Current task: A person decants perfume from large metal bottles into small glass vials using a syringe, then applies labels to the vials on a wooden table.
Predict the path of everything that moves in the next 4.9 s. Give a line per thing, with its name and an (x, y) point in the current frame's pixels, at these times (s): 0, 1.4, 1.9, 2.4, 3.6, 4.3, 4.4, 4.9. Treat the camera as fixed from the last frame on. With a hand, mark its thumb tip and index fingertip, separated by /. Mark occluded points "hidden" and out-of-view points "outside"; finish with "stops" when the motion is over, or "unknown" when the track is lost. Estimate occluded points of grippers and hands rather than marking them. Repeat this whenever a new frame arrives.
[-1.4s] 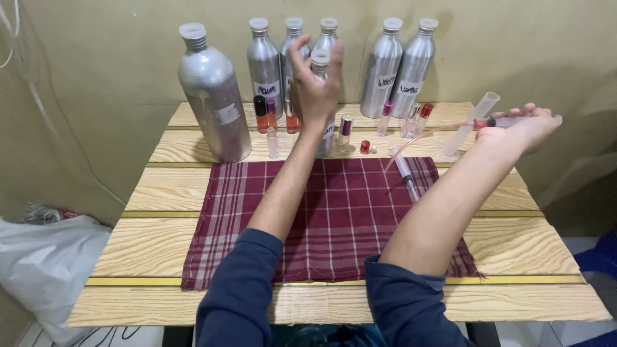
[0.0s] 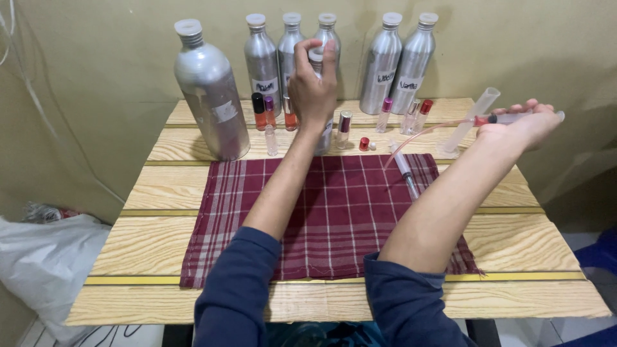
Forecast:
plastic syringe with long thin tube: (513, 119) (509, 122) (511, 123) (518, 114) (484, 71) (456, 64) stops
translucent plastic measuring cylinder: (470, 121) (457, 123) (424, 106) (350, 133) (334, 145) stops
left hand: (328, 48)/(321, 45) (469, 96)/(460, 98) (437, 74)/(431, 78) (359, 100)/(353, 102) (336, 177)/(341, 144) (335, 183)/(340, 148) stops
right hand: (549, 114)/(530, 109) (539, 118)/(526, 113) (536, 116)/(528, 112) (558, 113)/(538, 103) (526, 64)/(507, 60) (545, 43)/(472, 59) (547, 39)/(473, 61) (522, 39)/(472, 60)

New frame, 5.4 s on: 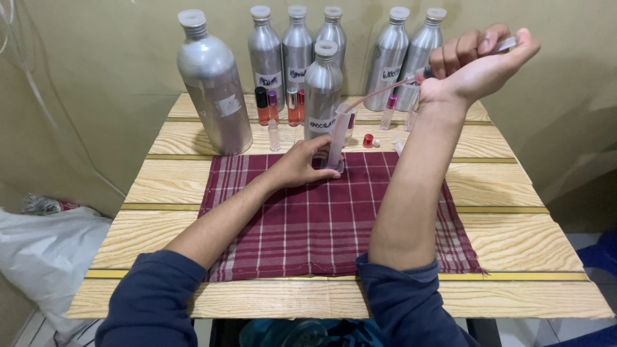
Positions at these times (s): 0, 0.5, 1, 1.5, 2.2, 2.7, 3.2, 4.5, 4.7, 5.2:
plastic syringe with long thin tube: (461, 59) (460, 58) (460, 59) (462, 56) (441, 40) (446, 41) (448, 45) (412, 43) (414, 44) (418, 34)
right hand: (524, 35)/(484, 54) (514, 35)/(488, 33) (511, 34)/(492, 22) (514, 29)/(493, 30) (483, 3)/(459, 26) (520, 10)/(469, 4) (516, 12)/(472, 20) (445, 7)/(435, 10) (441, 10)/(422, 14) (448, 7)/outside

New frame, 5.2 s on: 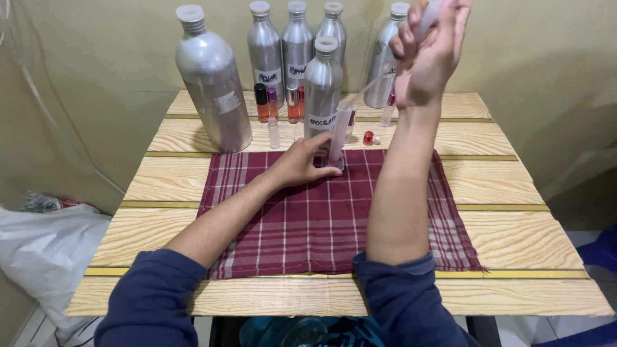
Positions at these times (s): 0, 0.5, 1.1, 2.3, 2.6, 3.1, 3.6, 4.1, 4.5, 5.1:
plastic syringe with long thin tube: (421, 29) (402, 34) (414, 37) (414, 38) (416, 36) (398, 30) (416, 39) (419, 37) (398, 40) (416, 40)
right hand: (452, 1)/outside outside outside outside/(430, 14) outside outside (447, 3)/(429, 12) (457, 2)/outside (426, 1)/outside (443, 5)/outside

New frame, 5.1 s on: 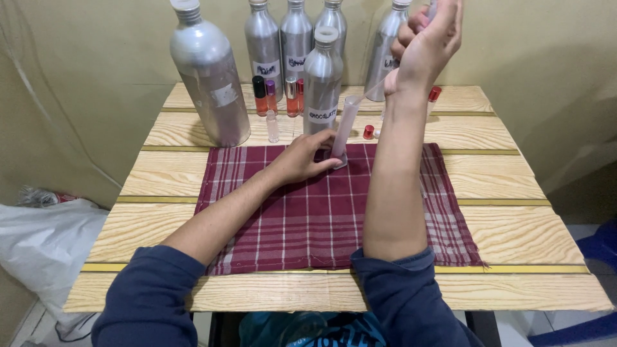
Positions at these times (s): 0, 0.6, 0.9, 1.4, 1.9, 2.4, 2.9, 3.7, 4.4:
plastic syringe with long thin tube: (420, 31) (431, 32) (484, 40) (520, 51) (480, 63) (427, 116) (417, 141) (417, 141) hidden
left hand: (341, 166)/(345, 141) (340, 166)/(344, 140) (340, 165)/(344, 139) (340, 166)/(342, 143) (342, 165)/(345, 138) (338, 165)/(343, 142) (340, 165)/(343, 141) (342, 152)/(340, 127) (310, 115)/(322, 120)
right hand: outside outside (529, 16)/(514, 5) (574, 33)/(561, 19) (482, 36)/(482, 24) (414, 105)/(416, 91) (433, 92)/(431, 87) (373, 104)/(366, 69) (340, 135)/(339, 126)

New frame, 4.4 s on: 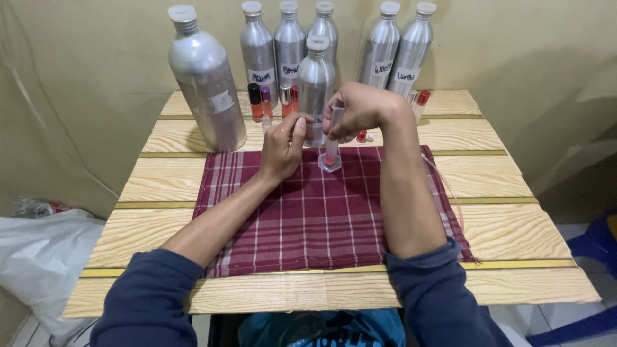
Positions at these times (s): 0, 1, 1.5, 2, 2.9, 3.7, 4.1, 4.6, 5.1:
translucent plastic measuring cylinder: (334, 136) (381, 131) (381, 132) (380, 131) (375, 111) (375, 108) (365, 118) (359, 127) (360, 124)
small clear uncapped glass vial: (267, 124) (272, 132) (275, 135) (303, 144) (320, 144) stops
left hand: (302, 120)/(313, 125) (293, 112)/(303, 118) (289, 117)/(283, 89) (304, 149)/(305, 141) (325, 154)/(321, 132) (323, 158)/(323, 138) stops
right hand: (331, 138)/(330, 130) (367, 158)/(363, 157) (365, 166)/(359, 159) (364, 167)/(359, 159) (358, 125)/(374, 116) (365, 119)/(374, 111) (363, 130)/(362, 110) (362, 134)/(356, 120) (360, 129)/(355, 118)

